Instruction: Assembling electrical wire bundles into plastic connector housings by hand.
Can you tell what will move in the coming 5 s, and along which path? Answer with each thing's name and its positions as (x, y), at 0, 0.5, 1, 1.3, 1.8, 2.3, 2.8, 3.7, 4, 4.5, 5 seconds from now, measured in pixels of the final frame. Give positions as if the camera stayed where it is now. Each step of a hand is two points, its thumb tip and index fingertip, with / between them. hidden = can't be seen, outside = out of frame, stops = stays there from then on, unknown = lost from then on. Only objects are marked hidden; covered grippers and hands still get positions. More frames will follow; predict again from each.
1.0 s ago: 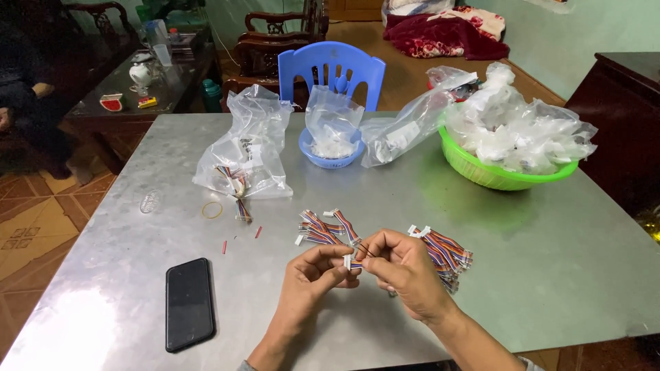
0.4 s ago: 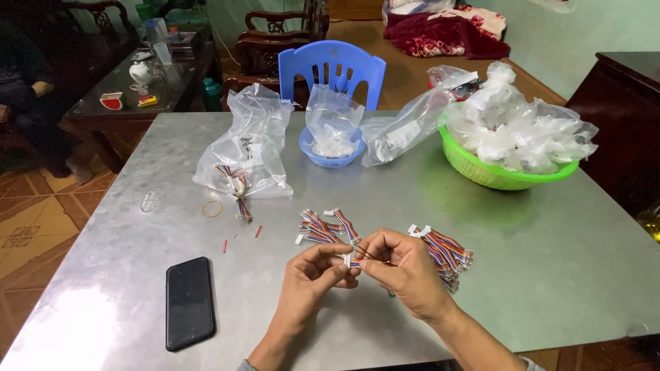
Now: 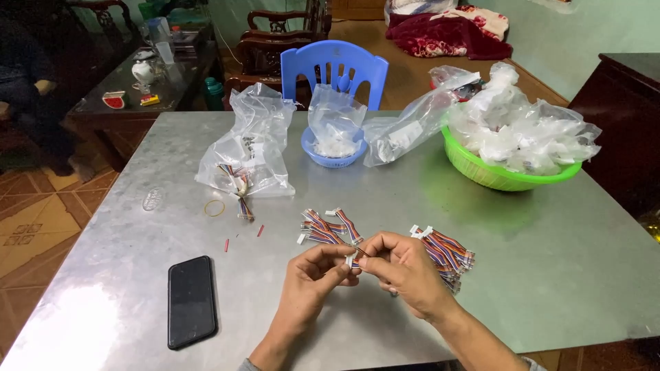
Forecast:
multicolored wire bundle with white connector: (359, 263) (358, 261) (360, 262) (360, 262) (360, 263) (359, 262) (361, 263) (359, 264) (347, 258) (324, 231) (349, 243)
left hand: (348, 266)/(355, 253) (350, 260)/(353, 259) (350, 264)/(355, 252) (349, 263)/(354, 250) (349, 264)/(356, 251) (349, 263)/(355, 253) (349, 261)/(355, 253) (352, 263)/(360, 252) (327, 257)/(334, 244) (300, 241)/(303, 230) (323, 250)/(329, 239)
right hand: (359, 262)/(365, 265) (356, 262)/(361, 267) (366, 260)/(376, 266) (365, 260)/(375, 268) (364, 261)/(370, 266) (360, 256)/(365, 264) (368, 259)/(375, 267) (361, 261)/(369, 267) (360, 252)/(362, 262) (367, 265)/(371, 268) (368, 245)/(370, 221)

